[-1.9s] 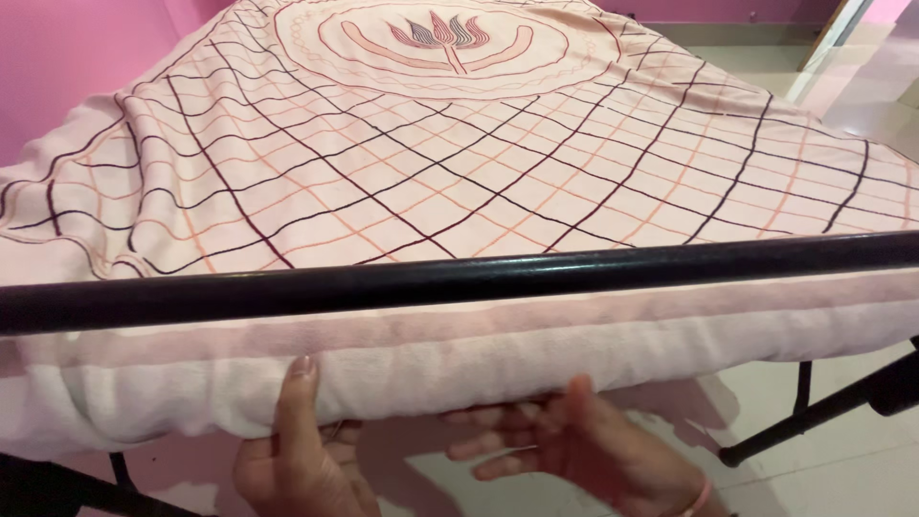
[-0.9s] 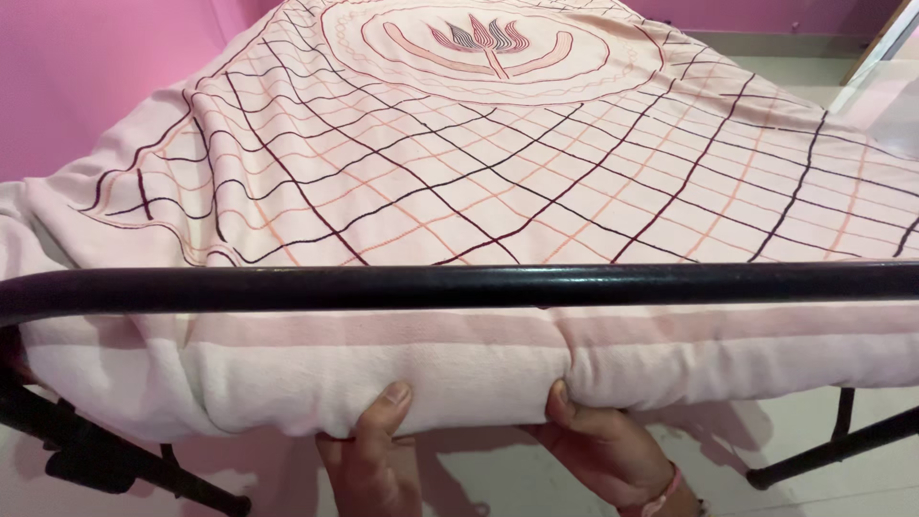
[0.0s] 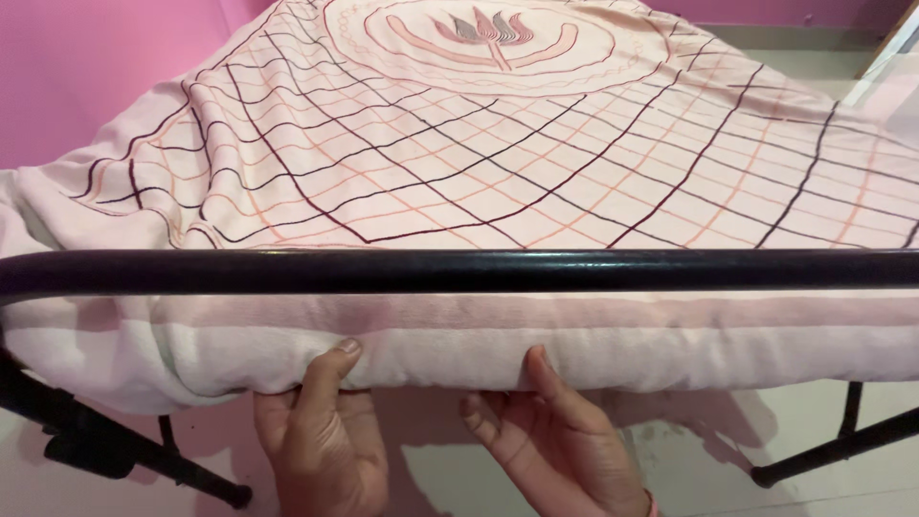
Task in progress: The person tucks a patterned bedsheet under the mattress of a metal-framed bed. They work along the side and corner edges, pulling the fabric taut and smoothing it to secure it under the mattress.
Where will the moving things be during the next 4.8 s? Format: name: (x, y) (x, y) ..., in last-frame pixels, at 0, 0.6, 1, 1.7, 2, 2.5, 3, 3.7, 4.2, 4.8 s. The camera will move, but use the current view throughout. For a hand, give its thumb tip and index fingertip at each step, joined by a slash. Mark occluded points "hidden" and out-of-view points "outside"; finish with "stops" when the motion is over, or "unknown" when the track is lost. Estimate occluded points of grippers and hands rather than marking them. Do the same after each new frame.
pink patterned bedsheet: (481, 175) (486, 174) (485, 176) (474, 178) (476, 172) (471, 177) (471, 175) (435, 158) (407, 154) (426, 140)
left hand: (344, 349)/(302, 302) (299, 333)/(256, 297) (287, 345)/(257, 308) (316, 343)/(318, 327) (418, 399)/(432, 405) (410, 373)/(377, 304) (363, 391)/(392, 323) (244, 343)/(236, 289) (230, 368)/(210, 319) (203, 360)/(211, 311)
right hand: (542, 360)/(516, 352) (528, 373)/(498, 351) (527, 370)/(491, 377) (496, 442)/(451, 483) (533, 390)/(516, 328) (501, 406)/(483, 332) (494, 405)/(483, 343) (344, 415)/(328, 290) (345, 400)/(314, 302) (252, 388)/(237, 264)

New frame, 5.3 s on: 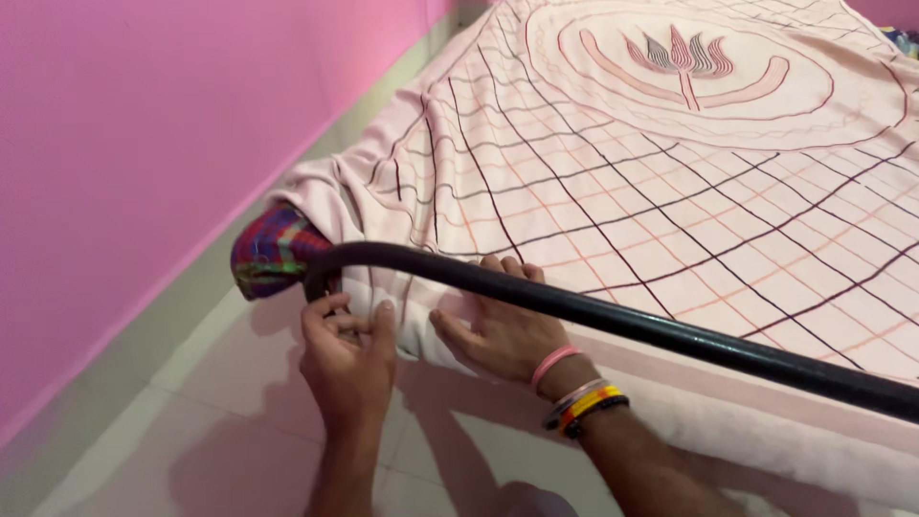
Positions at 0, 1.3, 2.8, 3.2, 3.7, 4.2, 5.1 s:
pink patterned bedsheet: (639, 215) (625, 199) (638, 196) stops
multicolored plaid mattress: (276, 251) (276, 251) (294, 242) (282, 254) (273, 254) (274, 253) (286, 241)
left hand: (380, 309)/(344, 302) (417, 272)/(347, 255) (390, 276)/(392, 249) (365, 311)/(378, 275) (335, 324)/(351, 291) (384, 311)/(397, 293) (396, 243)/(396, 238)
right hand: (434, 319)/(459, 280) (443, 291)/(441, 259) (482, 245)/(478, 223) (479, 244)/(475, 232) (472, 247)/(470, 249) (464, 254)/(468, 254) (436, 299)/(462, 216)

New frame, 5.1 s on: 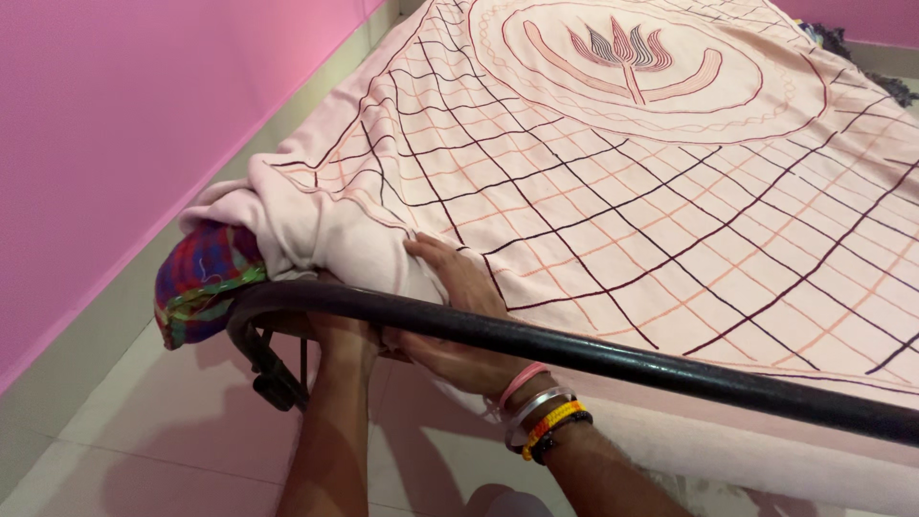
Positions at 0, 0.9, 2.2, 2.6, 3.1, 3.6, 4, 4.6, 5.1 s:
pink patterned bedsheet: (600, 208) (583, 185) (593, 199) (587, 204) (586, 202) (586, 204) (584, 202) (573, 208) (571, 211)
multicolored plaid mattress: (205, 280) (192, 294) (193, 296) (195, 299) (194, 302) (193, 303) (175, 299) stops
left hand: (343, 266)/(343, 260) (357, 314)/(342, 320) (356, 281)/(355, 288) (355, 290)/(355, 285) (350, 292)/(348, 292) (388, 316)/(345, 289) (411, 320)/(354, 318) (426, 346)/(396, 317) (410, 354)/(385, 299)
right hand: (390, 338)/(413, 241) (390, 332)/(409, 257) (400, 329)/(394, 280) (423, 280)/(435, 243) (448, 261)/(442, 262) (392, 320)/(402, 281) (403, 297)/(412, 282) (420, 274)/(425, 280) (448, 427)/(461, 324)

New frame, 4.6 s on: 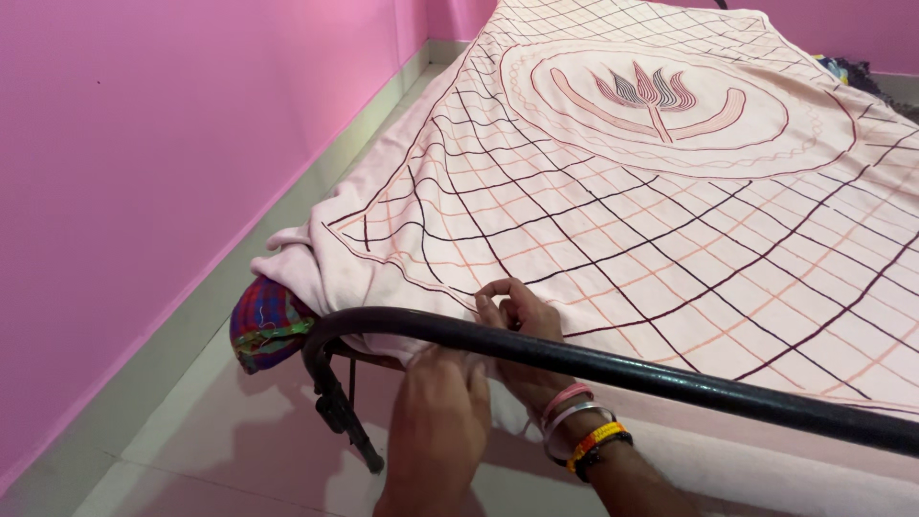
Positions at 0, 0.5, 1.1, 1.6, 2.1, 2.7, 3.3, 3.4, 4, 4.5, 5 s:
pink patterned bedsheet: (620, 238) (618, 241) (640, 245) (648, 219) (622, 217) (614, 221) (633, 229) (633, 234) (629, 246) (619, 268) (588, 270)
left hand: (486, 365)/(458, 338) (464, 374)/(441, 323) (518, 366)/(520, 326) (530, 353)/(526, 351) (530, 354)/(527, 334) (541, 351)/(526, 318) (562, 380)/(530, 340) (557, 379)/(526, 354) (573, 391)/(534, 383) (550, 416)/(535, 410) (528, 483)/(552, 407)
right hand: (478, 299)/(480, 305) (507, 442)/(518, 344) (541, 354)/(536, 335) (558, 355)/(569, 349) (546, 344)/(555, 337) (552, 331)/(559, 329) (567, 362)/(569, 343) (571, 364)/(572, 341) (614, 431)/(586, 493) outside (571, 491)/(559, 498)

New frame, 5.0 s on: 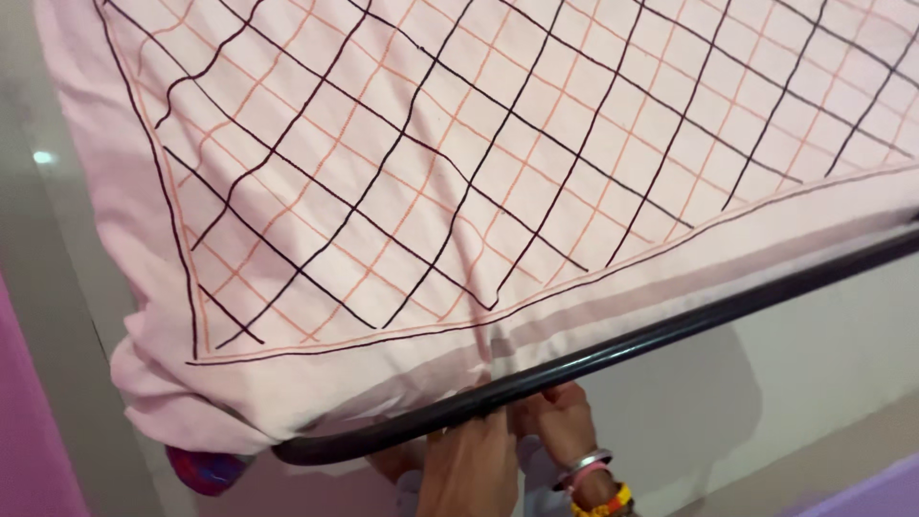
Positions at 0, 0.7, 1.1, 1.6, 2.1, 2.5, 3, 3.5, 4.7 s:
pink patterned bedsheet: (459, 165) (435, 193) (428, 189) (428, 182) (420, 182) (413, 181) (409, 185) (394, 192) (406, 175)
left hand: (508, 443)/(501, 381) (413, 388)/(395, 339) (401, 365)/(391, 345) (402, 363)/(387, 361) (376, 400)/(366, 393) (356, 415)/(358, 411) (400, 407)/(365, 398) (398, 383)/(377, 390) (453, 376)/(390, 394)
right hand: (523, 387)/(516, 387) (514, 353)/(501, 374) (472, 352)/(465, 380) (479, 367)/(476, 391) (480, 384)/(474, 406) (468, 383)/(480, 420) (488, 344)/(473, 389) (488, 339)/(473, 379) (483, 317)/(476, 373)

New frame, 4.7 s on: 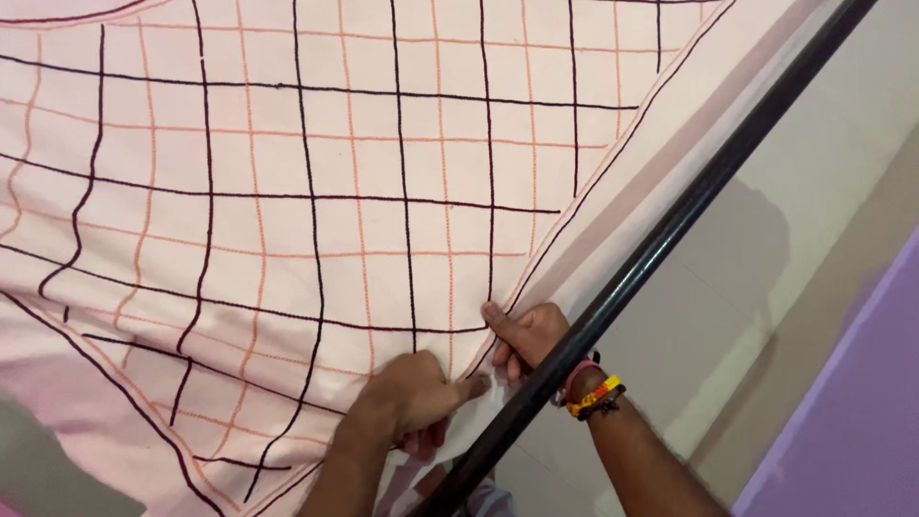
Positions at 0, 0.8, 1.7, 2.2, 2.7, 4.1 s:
pink patterned bedsheet: (323, 215) (338, 193) (363, 160) (397, 150) (415, 133) outside
left hand: (482, 379)/(433, 433) (486, 376)/(436, 433) (501, 252)/(516, 214) (503, 239)/(504, 232) (500, 249)/(496, 236) (497, 251)/(497, 239)
right hand: (480, 305)/(504, 359) (588, 278)/(579, 303) (623, 247)/(625, 266) (599, 265)/(585, 290) (611, 299)/(598, 304) (722, 188)/(665, 205)

